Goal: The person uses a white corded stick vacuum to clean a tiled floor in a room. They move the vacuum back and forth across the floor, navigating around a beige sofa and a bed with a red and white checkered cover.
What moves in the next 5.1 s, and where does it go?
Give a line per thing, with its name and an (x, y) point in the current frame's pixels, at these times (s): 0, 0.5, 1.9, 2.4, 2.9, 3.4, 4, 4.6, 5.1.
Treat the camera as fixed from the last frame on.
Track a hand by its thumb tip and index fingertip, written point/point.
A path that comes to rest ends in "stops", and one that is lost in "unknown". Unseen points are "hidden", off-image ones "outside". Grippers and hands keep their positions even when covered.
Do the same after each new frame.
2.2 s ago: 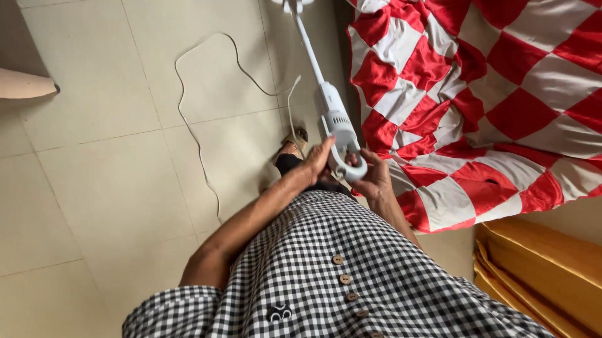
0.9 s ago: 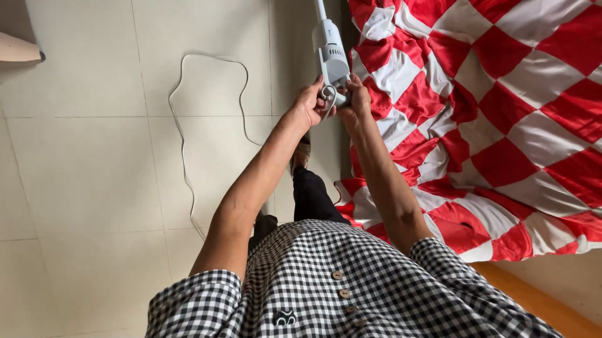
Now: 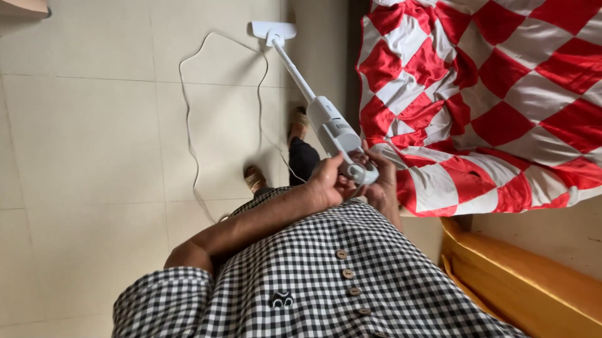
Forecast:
white corded stick vacuum: (321, 111) outside (284, 79) outside outside (199, 68) (186, 26) outside outside
left hand: (345, 152)/(352, 167) (309, 31)/(317, 38) (290, 114)/(301, 124) outside outside (203, 109)/(213, 123) (189, 62)/(199, 81) outside outside
right hand: (364, 146)/(359, 144) (335, 30)/(335, 25) (317, 112)/(316, 105) outside outside (236, 118)/(233, 113) (211, 98)/(220, 95) outside outside

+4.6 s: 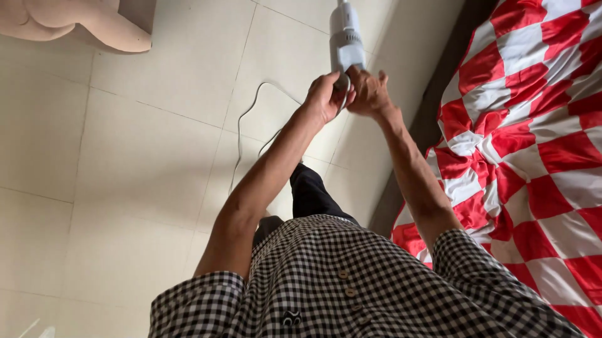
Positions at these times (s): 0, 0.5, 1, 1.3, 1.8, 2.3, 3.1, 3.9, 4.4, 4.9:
white corded stick vacuum: (344, 24) (303, 86) (229, 172) (242, 101) outside (223, 82) (185, 69) (173, 157) (181, 83) (168, 211)
left hand: (340, 69)/(342, 76) (289, 130)/(298, 138) (222, 233)/(237, 236) (245, 142)/(256, 153) (252, 2)/(260, 14) (214, 132)/(226, 144) (193, 95)/(210, 101) (180, 198)/(192, 196) (185, 111)/(200, 115) (176, 248)/(194, 251)
right hand: (350, 94)/(349, 78) (311, 157)/(307, 144) (245, 238)/(250, 226) (252, 174)/(257, 163) (257, 23)/(264, 27) (236, 159)/(236, 143) (209, 130)/(211, 125) (202, 225)/(208, 217) (214, 136)/(212, 136) (200, 280)/(212, 260)

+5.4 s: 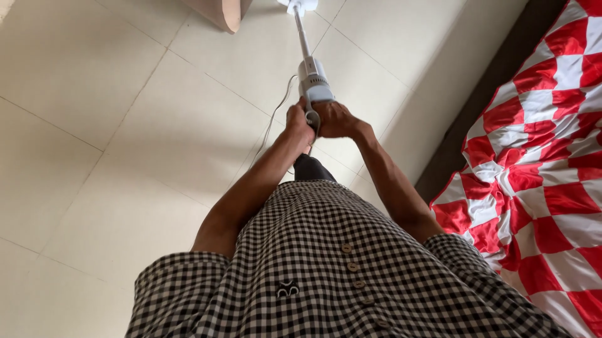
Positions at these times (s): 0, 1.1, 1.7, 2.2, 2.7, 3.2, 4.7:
white corded stick vacuum: (311, 71) (313, 152) (328, 245) (293, 200) (285, 223) (255, 192) (251, 187)
left hand: (306, 94)/(315, 98) (308, 179)/(319, 184) (350, 276)/(360, 273) (303, 219)/(313, 221) (300, 242)/(310, 246) (266, 211)/(277, 208) (260, 196)/(272, 191)
right hand: (313, 128)/(322, 121) (315, 209)/(318, 200) (361, 308)/(354, 298) (324, 252)/(314, 239) (328, 272)/(317, 263) (293, 243)/(283, 231) (298, 239)/(286, 232)

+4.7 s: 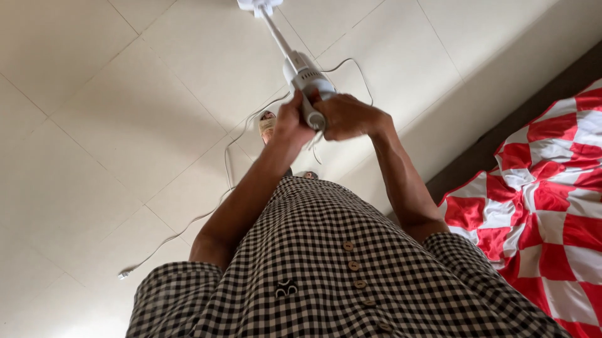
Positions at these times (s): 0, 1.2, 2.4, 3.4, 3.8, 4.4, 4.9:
white corded stick vacuum: (298, 67) (276, 150) (199, 50) outside (98, 23) (119, 55) (203, 45)
left hand: (300, 90)/(315, 88) (274, 184)/(286, 184) (176, 84)/(187, 88) outside (32, 32)/(40, 52) (83, 67)/(88, 84) (185, 70)/(179, 75)
right hand: (331, 135)/(320, 127) (319, 183)/(318, 184) (213, 86)/(206, 96) (148, 6)/(133, 9) (65, 67)/(58, 74) (83, 84)/(78, 90) (164, 66)/(163, 73)

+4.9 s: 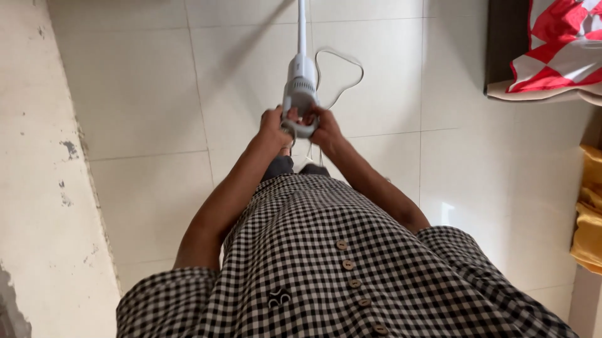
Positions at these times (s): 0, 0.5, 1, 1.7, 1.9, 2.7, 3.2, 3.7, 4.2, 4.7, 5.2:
white corded stick vacuum: (302, 71) (327, 68) (322, 78) (392, 120) (406, 106) (477, 119) (478, 8) (528, 89) (547, 14) (540, 69) (498, 44)
left hand: (301, 104)/(295, 115) (300, 106)/(311, 114) (288, 110)/(304, 121) (390, 162)/(387, 172) (400, 139)/(401, 149) (485, 151)/(478, 167) (461, 34)/(457, 50) (534, 130)/(531, 144) (544, 43)/(534, 60) (550, 111)/(540, 127) (495, 79)/(490, 91)
right hand: (306, 108)/(311, 112) (328, 106)/(326, 110) (325, 115)/(319, 122) (416, 169)/(410, 172) (426, 147)/(421, 150) (489, 164)/(484, 159) (485, 45)/(485, 44) (552, 145)/(535, 138) (558, 55)/(558, 47) (581, 111)/(575, 101) (510, 86)/(509, 78)

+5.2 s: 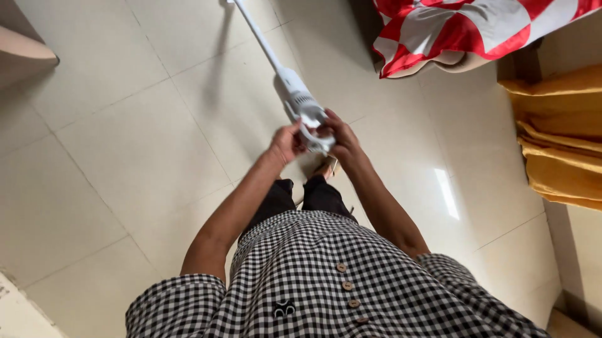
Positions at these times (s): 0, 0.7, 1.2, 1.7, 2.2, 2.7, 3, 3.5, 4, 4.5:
white corded stick vacuum: (291, 84) (306, 182) (344, 261) (281, 183) (312, 268) (249, 198) (225, 217) (173, 185) (120, 87) (67, 8)
left hand: (304, 117)/(308, 128) (326, 209)/(332, 218) (370, 289)/(370, 298) (291, 188)/(298, 187) (337, 282)/(346, 281) (262, 216)/(271, 214) (245, 236)/(257, 236) (203, 191)/(219, 191) (146, 113)/(165, 114) (94, 47)/(113, 51)
right hand: (321, 119)/(324, 106) (345, 212)/(343, 201) (395, 296)/(388, 280) (315, 213)/(316, 212) (360, 311)/(359, 296) (288, 224)/(291, 212) (274, 242)/(278, 227) (198, 226)/(210, 205) (153, 119)/(166, 104) (115, 46)/(126, 35)

